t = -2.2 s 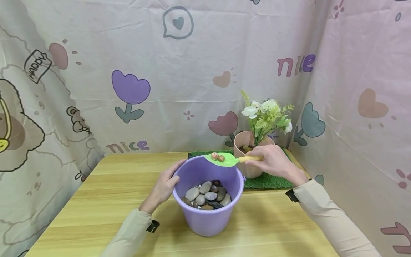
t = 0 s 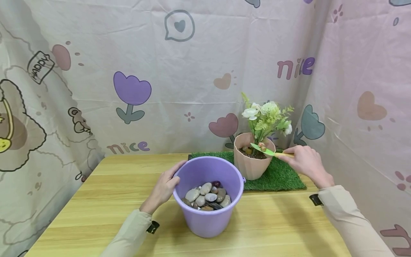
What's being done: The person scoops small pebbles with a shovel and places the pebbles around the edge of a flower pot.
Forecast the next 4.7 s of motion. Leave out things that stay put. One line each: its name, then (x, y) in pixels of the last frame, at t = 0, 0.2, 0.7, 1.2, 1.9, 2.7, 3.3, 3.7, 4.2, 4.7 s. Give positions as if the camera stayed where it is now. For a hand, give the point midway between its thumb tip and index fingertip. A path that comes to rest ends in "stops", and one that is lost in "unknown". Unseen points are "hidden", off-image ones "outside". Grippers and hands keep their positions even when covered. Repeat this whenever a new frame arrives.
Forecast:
green shovel with orange handle: (270, 153) (271, 152) (271, 150) (268, 152) (253, 152) (236, 154) (224, 168) (222, 180) (224, 187) (222, 185)
small reddish-brown pebbles: (262, 146) (265, 147) (260, 155) stops
right hand: (276, 155) (277, 154) (278, 153) (276, 156) (262, 156) (247, 159) (234, 171) (231, 178) (233, 184) (227, 181)

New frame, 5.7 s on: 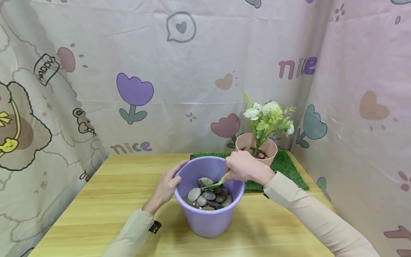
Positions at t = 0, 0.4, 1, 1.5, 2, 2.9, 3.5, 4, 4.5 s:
green shovel with orange handle: (218, 183) (216, 184) (213, 185) (213, 182) (214, 175) (217, 170) stops
light gray oval pebble: (205, 182) (206, 183) (205, 182) (202, 180) (199, 173) (201, 169) (200, 166) stops
right hand: (225, 180) (219, 182) (218, 183) (220, 182) (221, 176) (229, 171) stops

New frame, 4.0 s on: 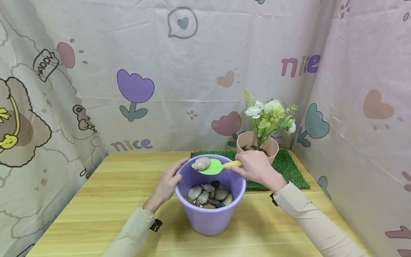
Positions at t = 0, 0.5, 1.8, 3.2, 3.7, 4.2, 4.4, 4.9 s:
green shovel with orange handle: (218, 166) (219, 167) (236, 154) (257, 150) (258, 149) (258, 147) (259, 146) (253, 141)
light gray oval pebble: (202, 164) (203, 165) (222, 151) (246, 147) hidden hidden hidden hidden
right hand: (232, 169) (233, 170) (251, 161) (266, 157) (267, 154) (270, 151) (270, 153) (265, 153)

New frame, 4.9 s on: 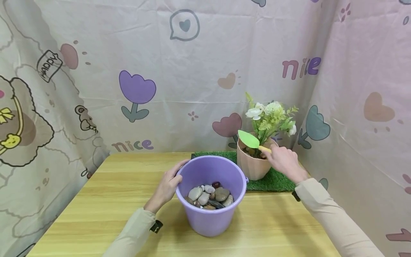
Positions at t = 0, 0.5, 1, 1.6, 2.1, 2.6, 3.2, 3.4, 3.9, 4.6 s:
green shovel with orange handle: (254, 143) (243, 144) (228, 154) (220, 169) (215, 183) (213, 189) (209, 194) (209, 196) (209, 185) (213, 175)
brown oblong pebble: (189, 201) (189, 201) (189, 201) (189, 201) (189, 201) (189, 201) (189, 201) (196, 199) (192, 188) (195, 176)
right hand: (266, 155) (254, 156) (240, 164) (233, 174) (228, 183) (225, 187) (219, 192) (220, 194) (220, 184) (220, 177)

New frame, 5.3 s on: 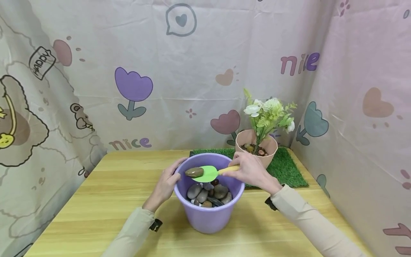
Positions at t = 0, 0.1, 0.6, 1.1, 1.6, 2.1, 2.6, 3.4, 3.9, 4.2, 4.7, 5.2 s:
green shovel with orange handle: (213, 173) (212, 173) (212, 172) (212, 172) (212, 171) (213, 170) (219, 170) (236, 162) (254, 148) (259, 146) (259, 151) (258, 151)
brown oblong pebble: (195, 172) (194, 172) (194, 170) (193, 169) (194, 169) (195, 167) (201, 167) (222, 157) (242, 141) (247, 141) (249, 148) (245, 148)
right hand: (220, 174) (220, 175) (220, 175) (220, 175) (220, 175) (222, 174) (227, 175) (249, 165) (264, 153) (267, 150) (267, 157) (265, 156)

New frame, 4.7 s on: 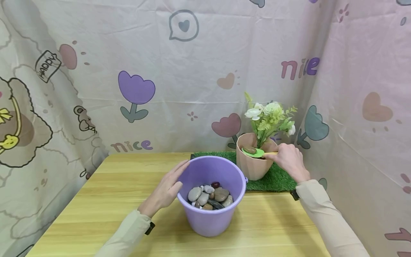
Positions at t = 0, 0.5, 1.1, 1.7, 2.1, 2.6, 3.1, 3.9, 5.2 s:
green shovel with orange handle: (259, 153) (259, 153) (260, 150) (256, 146) (245, 150) (232, 156) (223, 169) (226, 179) (227, 189)
right hand: (268, 160) (266, 159) (265, 154) (264, 154) (257, 156) (245, 161) (234, 173) (234, 177) (232, 182)

